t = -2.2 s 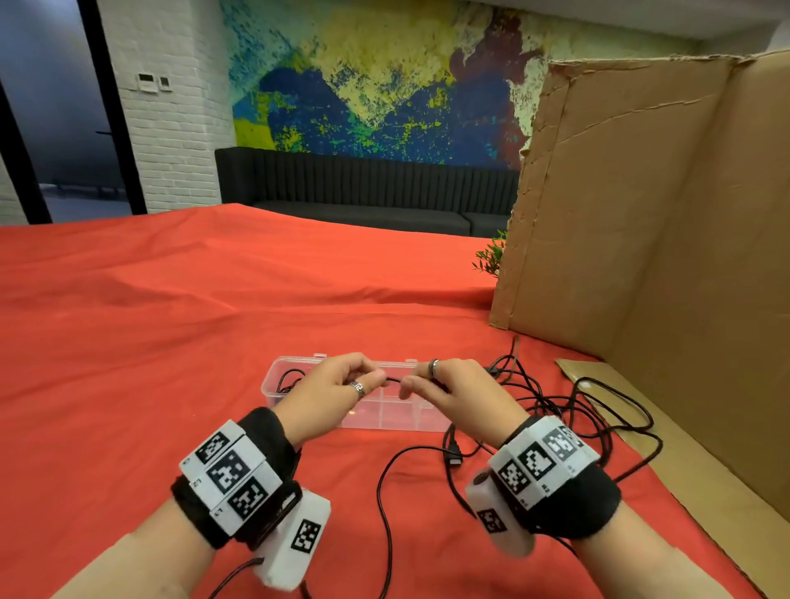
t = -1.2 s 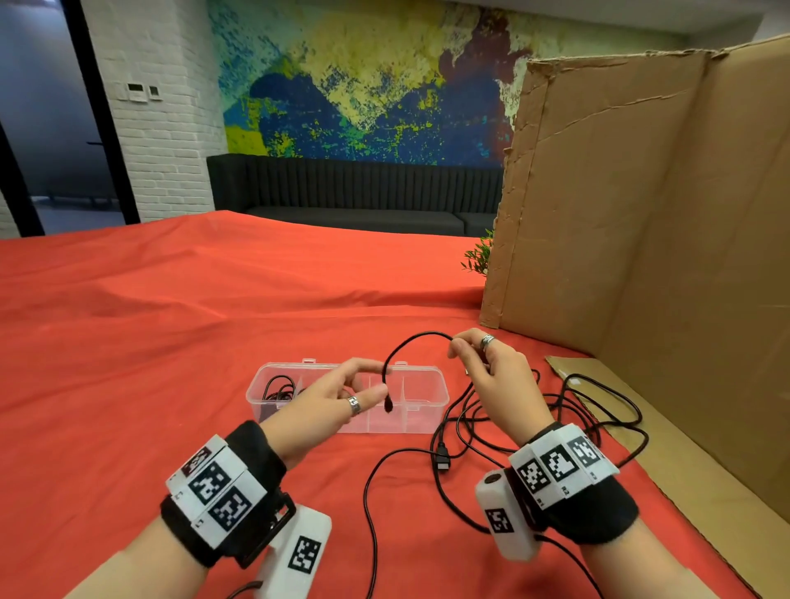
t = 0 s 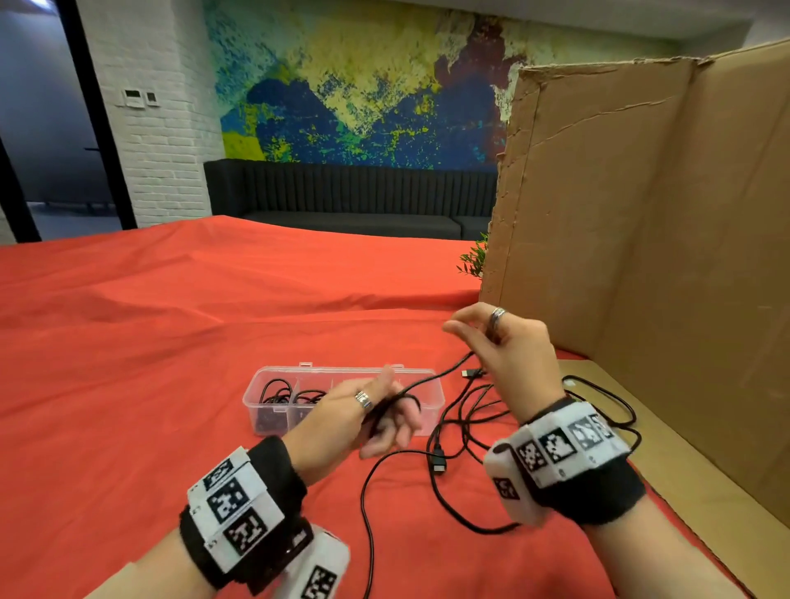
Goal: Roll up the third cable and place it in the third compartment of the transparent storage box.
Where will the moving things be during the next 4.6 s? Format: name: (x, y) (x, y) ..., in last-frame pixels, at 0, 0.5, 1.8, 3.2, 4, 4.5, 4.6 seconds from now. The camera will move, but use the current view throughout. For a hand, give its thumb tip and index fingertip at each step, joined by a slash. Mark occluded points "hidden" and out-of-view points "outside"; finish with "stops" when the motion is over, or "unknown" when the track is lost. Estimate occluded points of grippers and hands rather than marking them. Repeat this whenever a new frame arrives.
thin black cable: (438, 374) (375, 386) (362, 395) (377, 412) (354, 357) (393, 374) (385, 348)
left hand: (403, 363)/(417, 423) (362, 353)/(374, 367) (372, 339)/(382, 332) (388, 395)/(353, 433) (344, 317)/(368, 312) (403, 344)/(403, 382) (398, 312)/(422, 336)
right hand: (442, 321)/(452, 317) (386, 392)/(387, 393) (371, 424)/(359, 425) (485, 343)/(472, 349) (345, 460)/(375, 467) (416, 337)/(424, 347) (381, 382)/(394, 379)

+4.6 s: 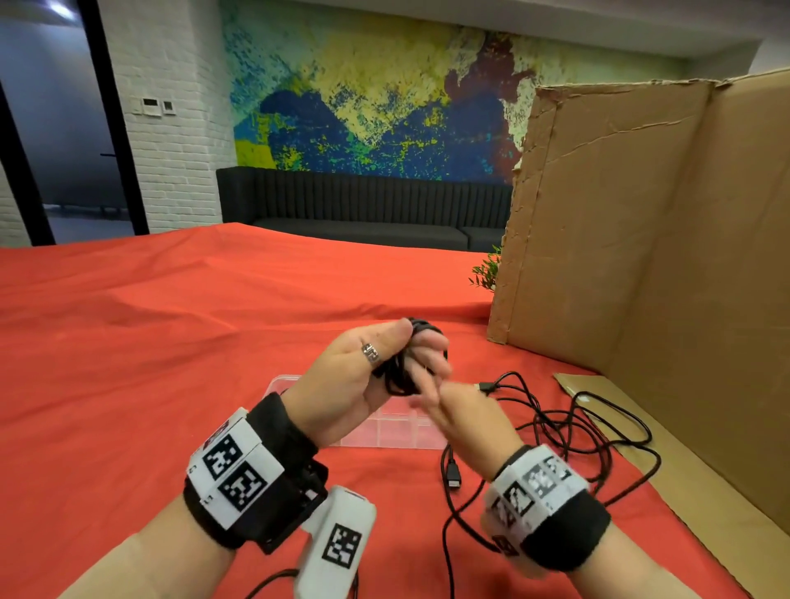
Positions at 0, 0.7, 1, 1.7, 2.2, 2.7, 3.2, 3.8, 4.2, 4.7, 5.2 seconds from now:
thin black cable: (407, 362) (401, 409) (356, 344) (390, 391) (363, 350) (394, 412) (384, 427) (373, 436) (376, 439) (370, 436) (379, 438)
left hand: (426, 328)/(450, 351) (426, 391)/(417, 430) (366, 311)/(386, 324) (407, 397)/(396, 405) (380, 337)/(386, 333) (410, 422)/(402, 437) (380, 411)/(382, 417) (370, 410)/(390, 405) (372, 417)/(395, 413) (363, 417)/(380, 393) (382, 428)/(387, 418)
right hand: (401, 395)/(412, 392) (435, 349)/(440, 353) (398, 427)/(394, 422) (423, 369)/(429, 380) (376, 426)/(377, 413) (410, 383)/(431, 395) (407, 404)/(402, 413) (389, 427)/(380, 420) (387, 426)/(375, 418) (362, 449)/(365, 421) (385, 442)/(372, 418)

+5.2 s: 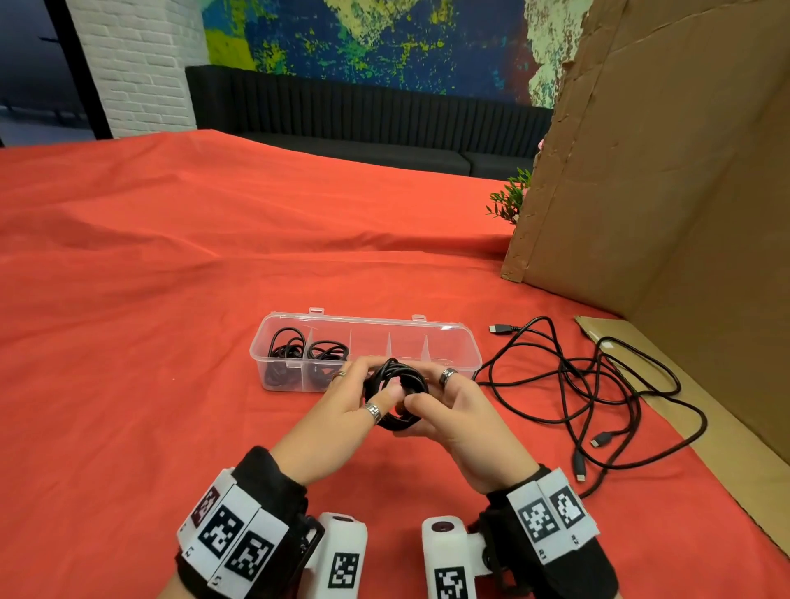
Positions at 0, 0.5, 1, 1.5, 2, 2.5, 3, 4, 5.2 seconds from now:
thin black cable: (396, 394) (394, 393) (389, 376) (374, 368) (356, 373) (360, 389) (357, 386) (367, 359) (365, 373)
left hand: (401, 383)/(404, 370) (391, 357)/(405, 371) (385, 350)/(376, 374) (357, 338)/(385, 347) (381, 376)/(376, 358) (404, 411)/(378, 357) (386, 404)/(369, 356) (335, 371)/(348, 350) (333, 370)/(350, 350)
right hand: (405, 400)/(387, 369) (414, 369)/(427, 375) (412, 371)/(426, 383) (393, 380)/(408, 389) (407, 362)/(392, 355) (348, 370)/(357, 370) (346, 380)/(334, 371) (359, 344)/(362, 337) (375, 362)/(368, 361)

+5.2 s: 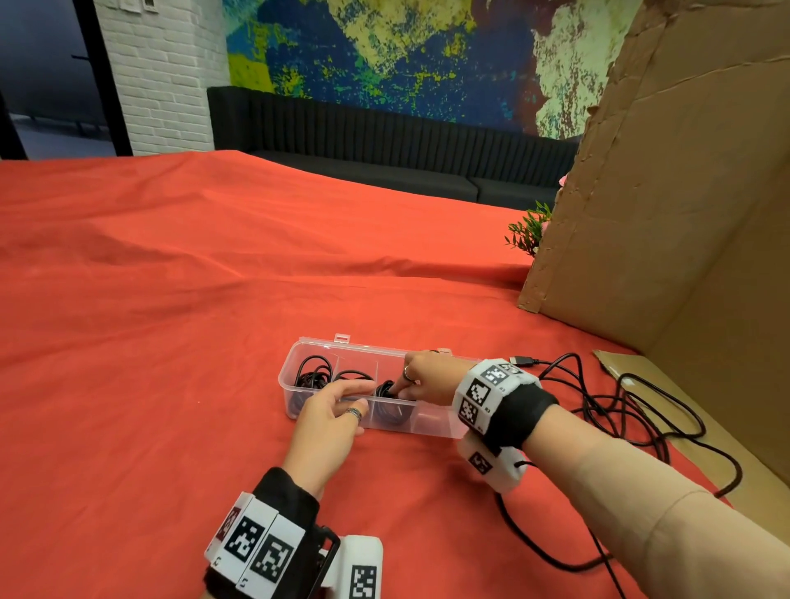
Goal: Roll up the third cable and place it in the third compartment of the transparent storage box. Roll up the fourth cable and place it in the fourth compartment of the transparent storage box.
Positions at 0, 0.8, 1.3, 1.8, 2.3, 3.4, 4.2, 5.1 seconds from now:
thick black cable: (583, 401) (583, 401) (583, 401) (583, 401) (583, 401) (675, 448) (556, 276) (620, 490)
left hand: (362, 400)/(382, 382) (363, 403)/(380, 383) (362, 403)/(379, 382) (360, 400)/(379, 383) (364, 397)/(386, 388) (484, 426)/(491, 441) (352, 248)/(373, 267) (453, 352)/(464, 360)
right hand: (400, 392)/(392, 390) (411, 386)/(392, 383) (403, 375)/(395, 379) (529, 295)/(518, 297) (513, 545)/(522, 515) (600, 511)/(625, 537) (585, 359)/(590, 309) (448, 422)/(450, 426)

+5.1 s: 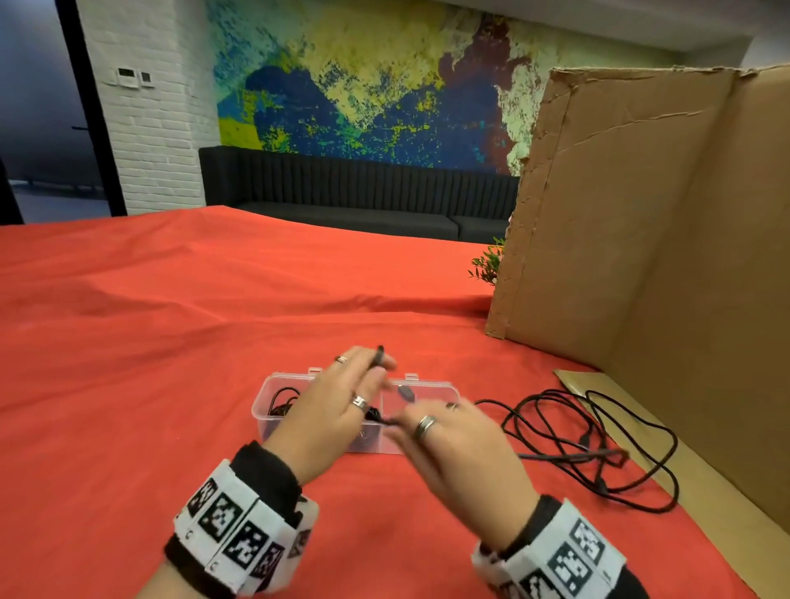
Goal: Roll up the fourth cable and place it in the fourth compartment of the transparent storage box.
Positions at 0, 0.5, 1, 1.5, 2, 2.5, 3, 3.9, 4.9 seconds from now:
thick black cable: (393, 417) (413, 384) (462, 358) (398, 345) (442, 413) (391, 344) (426, 402) (407, 414) (396, 434)
left hand: (387, 369)/(402, 377) (405, 343)/(425, 331) (431, 365)/(426, 412) (409, 300)/(416, 286) (466, 410)/(466, 449) (413, 324)/(423, 314) (448, 420)/(442, 433) (409, 368)/(430, 424) (385, 416)/(395, 411)
right hand: (383, 428)/(388, 433) (381, 409)/(384, 421) (460, 356)/(469, 351) (410, 401)/(407, 411) (442, 357)/(429, 355) (400, 461)/(405, 454) (442, 377)/(435, 384) (435, 384)/(443, 388) (414, 402)/(409, 420)

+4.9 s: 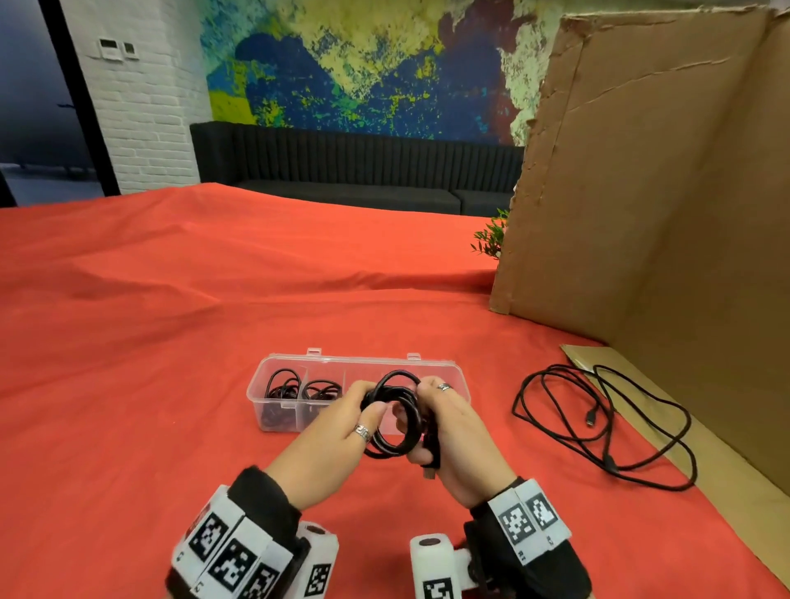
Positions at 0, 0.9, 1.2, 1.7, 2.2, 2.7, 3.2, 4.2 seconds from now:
thick black cable: (396, 417) (395, 426) (392, 427) (380, 413) (374, 412) (368, 449) (361, 419) (332, 402)
left hand: (385, 398)/(396, 392) (386, 415)/(400, 409) (386, 417)/(395, 410) (376, 411)/(391, 394) (381, 416)/(375, 401) (382, 400)/(384, 418) (351, 384)/(373, 400) (342, 386)/(358, 380)
right hand: (416, 383)/(411, 402) (418, 394)/(400, 404) (400, 410)/(393, 405) (378, 430)/(381, 403) (383, 445)/(370, 394) (379, 436)/(360, 416) (369, 409)/(391, 382) (355, 397)/(356, 389)

